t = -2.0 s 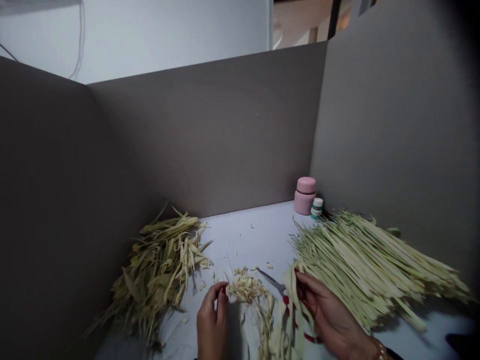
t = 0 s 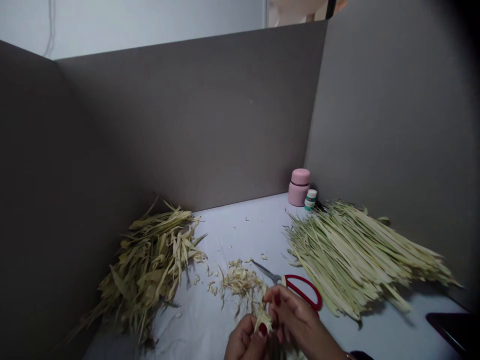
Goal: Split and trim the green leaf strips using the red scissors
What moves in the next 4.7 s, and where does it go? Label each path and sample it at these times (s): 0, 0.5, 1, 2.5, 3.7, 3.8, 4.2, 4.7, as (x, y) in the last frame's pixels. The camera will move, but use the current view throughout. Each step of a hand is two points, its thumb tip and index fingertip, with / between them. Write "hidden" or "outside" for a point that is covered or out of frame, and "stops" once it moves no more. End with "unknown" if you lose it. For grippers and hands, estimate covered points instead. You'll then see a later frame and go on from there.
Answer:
red-handled scissors: (289, 284) (289, 284) (289, 284) (264, 316) (289, 289) (295, 287) stops
bunch of pale green leaf strips: (264, 325) (262, 330) (247, 319) (233, 319) (237, 326) (236, 331) (247, 338) (258, 338)
right hand: (266, 304)/(266, 309) (270, 306)/(271, 328) (282, 286)/(287, 300) (289, 341)/(256, 300) (296, 296)/(283, 281) (301, 290)/(290, 277) (262, 326)/(260, 337) (259, 326)/(263, 344)

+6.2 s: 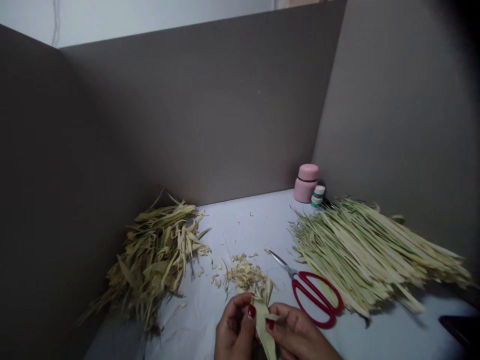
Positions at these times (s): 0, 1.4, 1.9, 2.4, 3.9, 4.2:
bunch of pale green leaf strips: (263, 326) (286, 327) (260, 327) (267, 331) (277, 333) (274, 329)
right hand: (264, 322)/(266, 329) (276, 293)/(280, 305) unknown

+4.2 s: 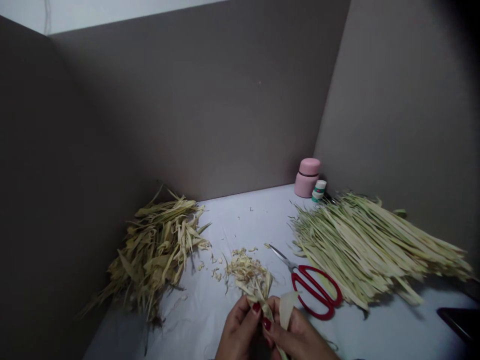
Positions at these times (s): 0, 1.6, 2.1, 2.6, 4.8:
bunch of pale green leaf strips: (273, 322) (187, 319) (263, 315) (195, 306) hidden
left hand: (259, 303)/(263, 314) (169, 281)/(161, 284) (263, 313)/(262, 305) (183, 285)/(186, 292) unknown

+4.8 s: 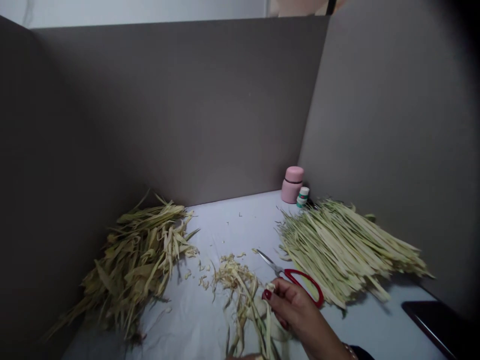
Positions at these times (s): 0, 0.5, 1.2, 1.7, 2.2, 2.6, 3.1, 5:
red-handled scissors: (292, 280) (292, 280) (292, 280) (288, 283) (267, 307) (263, 311) (277, 291) (288, 287)
bunch of pale green leaf strips: hidden hidden (238, 336) (226, 331) (219, 327) (222, 329) (221, 327) outside
right hand: (264, 289)/(269, 300) (252, 317)/(257, 326) (252, 308)/(259, 325) (300, 288)/(284, 275) (280, 318)/(253, 289) (283, 327)/(247, 292) (285, 298)/(267, 272) unknown

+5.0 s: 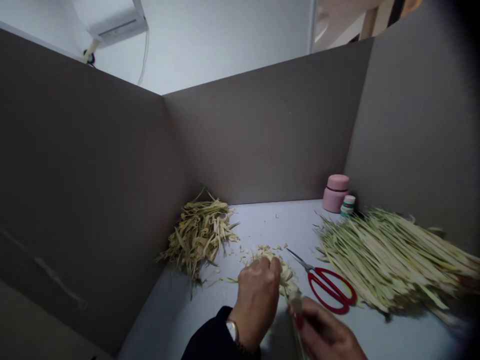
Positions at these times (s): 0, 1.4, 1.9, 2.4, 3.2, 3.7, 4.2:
bunch of pale green leaf strips: (293, 308) (278, 305) (275, 306) (276, 302) (264, 295) (260, 300) (238, 294)
thin green leaf stalk: (285, 267) (285, 267) (285, 267) (285, 267) (285, 267) (285, 267) (290, 293)

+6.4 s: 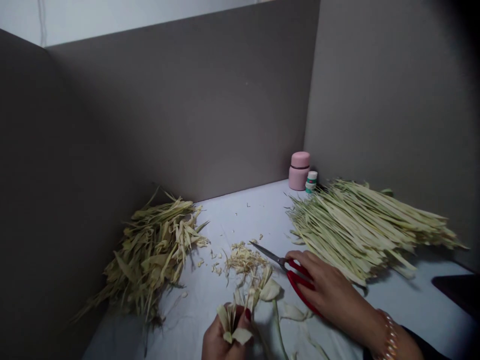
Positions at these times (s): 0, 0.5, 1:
red-handled scissors: (295, 272) (306, 271) (306, 274)
bunch of pale green leaf strips: hidden (229, 325) (243, 327)
thin green leaf stalk: hidden (255, 334) (270, 347)
right hand: (301, 279)/(284, 260) (306, 274)/(293, 257) (263, 332)/(271, 340)

